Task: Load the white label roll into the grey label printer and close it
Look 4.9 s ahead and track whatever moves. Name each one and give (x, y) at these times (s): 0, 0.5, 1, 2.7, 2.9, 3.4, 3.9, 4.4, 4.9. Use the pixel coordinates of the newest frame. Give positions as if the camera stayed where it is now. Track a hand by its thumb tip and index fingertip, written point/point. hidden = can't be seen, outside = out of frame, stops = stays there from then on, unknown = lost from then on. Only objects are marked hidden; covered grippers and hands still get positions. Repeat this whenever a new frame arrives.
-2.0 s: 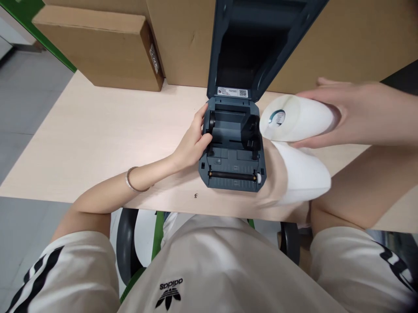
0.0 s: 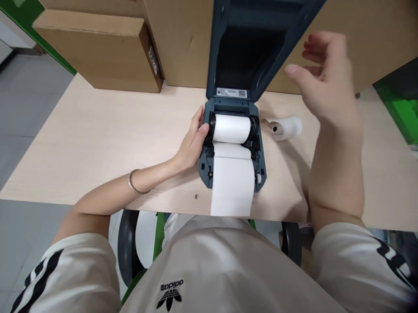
grey label printer's hinged lid: (253, 42) (271, 33) (240, 138) (239, 140) (242, 136) (247, 90) (253, 44) stops
large white label roll: (232, 129) (232, 129) (232, 129) (232, 129) (232, 129) (232, 129) (232, 129) (230, 128) (278, 99)
left hand: (206, 124)/(205, 104) (186, 100)/(197, 100) (201, 114)/(202, 90) unknown
right hand: (287, 70)/(296, 43) (332, 32)/(276, 41) (256, 155)/(240, 94) (255, 156)/(241, 89) (261, 153)/(242, 87) unknown

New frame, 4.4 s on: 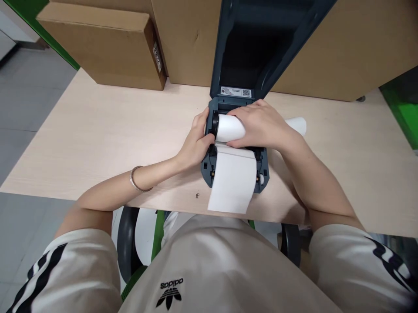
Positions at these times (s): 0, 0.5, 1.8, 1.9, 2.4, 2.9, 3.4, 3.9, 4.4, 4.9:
large white label roll: (234, 128) (285, 98) (277, 119) stops
small white paper roll: (295, 127) hidden (295, 130) (294, 130) (291, 128) (262, 129) (230, 129) (227, 134) stops
right hand: (227, 143)/(226, 125) (262, 128)/(277, 87) (301, 120)/(298, 115) unknown

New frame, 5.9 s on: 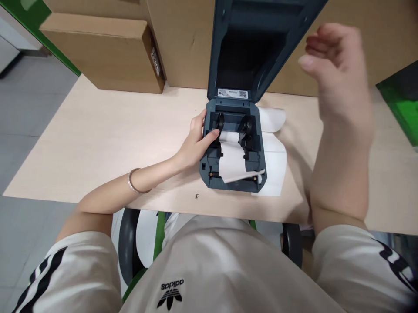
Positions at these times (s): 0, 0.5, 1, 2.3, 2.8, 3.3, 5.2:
grey label printer's hinged lid: (255, 42) (246, 99) (239, 141) hidden (258, 38) stops
left hand: (216, 132)/(209, 108) (189, 111)/(202, 100) (203, 113)/(203, 101) (217, 138)/(208, 108) (214, 140)/(208, 108) (207, 136)/(207, 108) (207, 138)/(206, 107)

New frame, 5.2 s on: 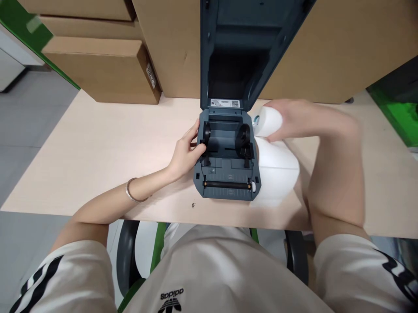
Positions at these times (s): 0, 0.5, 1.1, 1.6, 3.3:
grey label printer's hinged lid: (245, 49) (245, 49) (245, 49) (245, 49) (235, 146)
large white label roll: hidden (232, 130) (227, 135) stops

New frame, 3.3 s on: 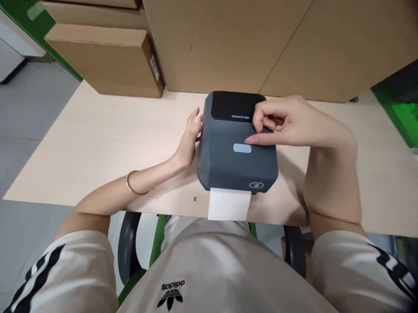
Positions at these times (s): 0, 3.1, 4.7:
grey label printer's hinged lid: (239, 139) (279, 74) (250, 50)
large white label roll: (230, 132) (230, 132) (263, 113)
right hand: (237, 142)/(266, 133) (268, 103)/(272, 111) (250, 136)/(253, 101)

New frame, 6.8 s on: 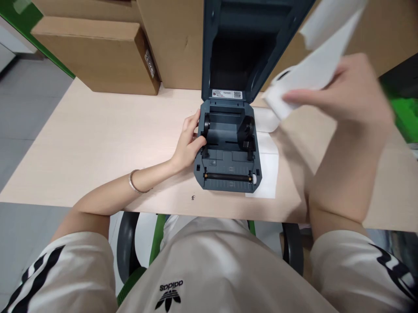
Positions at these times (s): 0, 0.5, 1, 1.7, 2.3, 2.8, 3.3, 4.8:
grey label printer's hinged lid: (247, 43) (247, 43) (247, 43) (247, 43) (249, 40) (276, 69) (234, 140) (272, 78)
small white paper roll: (291, 90) (222, 128) (221, 136) (225, 138) stops
left hand: (203, 140)/(202, 109) (205, 140)/(204, 109) (205, 142)/(203, 109) (214, 139)/(204, 109) (192, 115)/(206, 106) (185, 113)/(201, 110) (195, 117)/(204, 102) unknown
right hand: (276, 98)/(288, 92) (224, 141)/(226, 147) (240, 170)/(239, 175) (261, 242)/(231, 213) (266, 81)/(238, 63) (367, 6)/(262, 38) (242, 163)/(218, 103) (265, 115)/(265, 67)

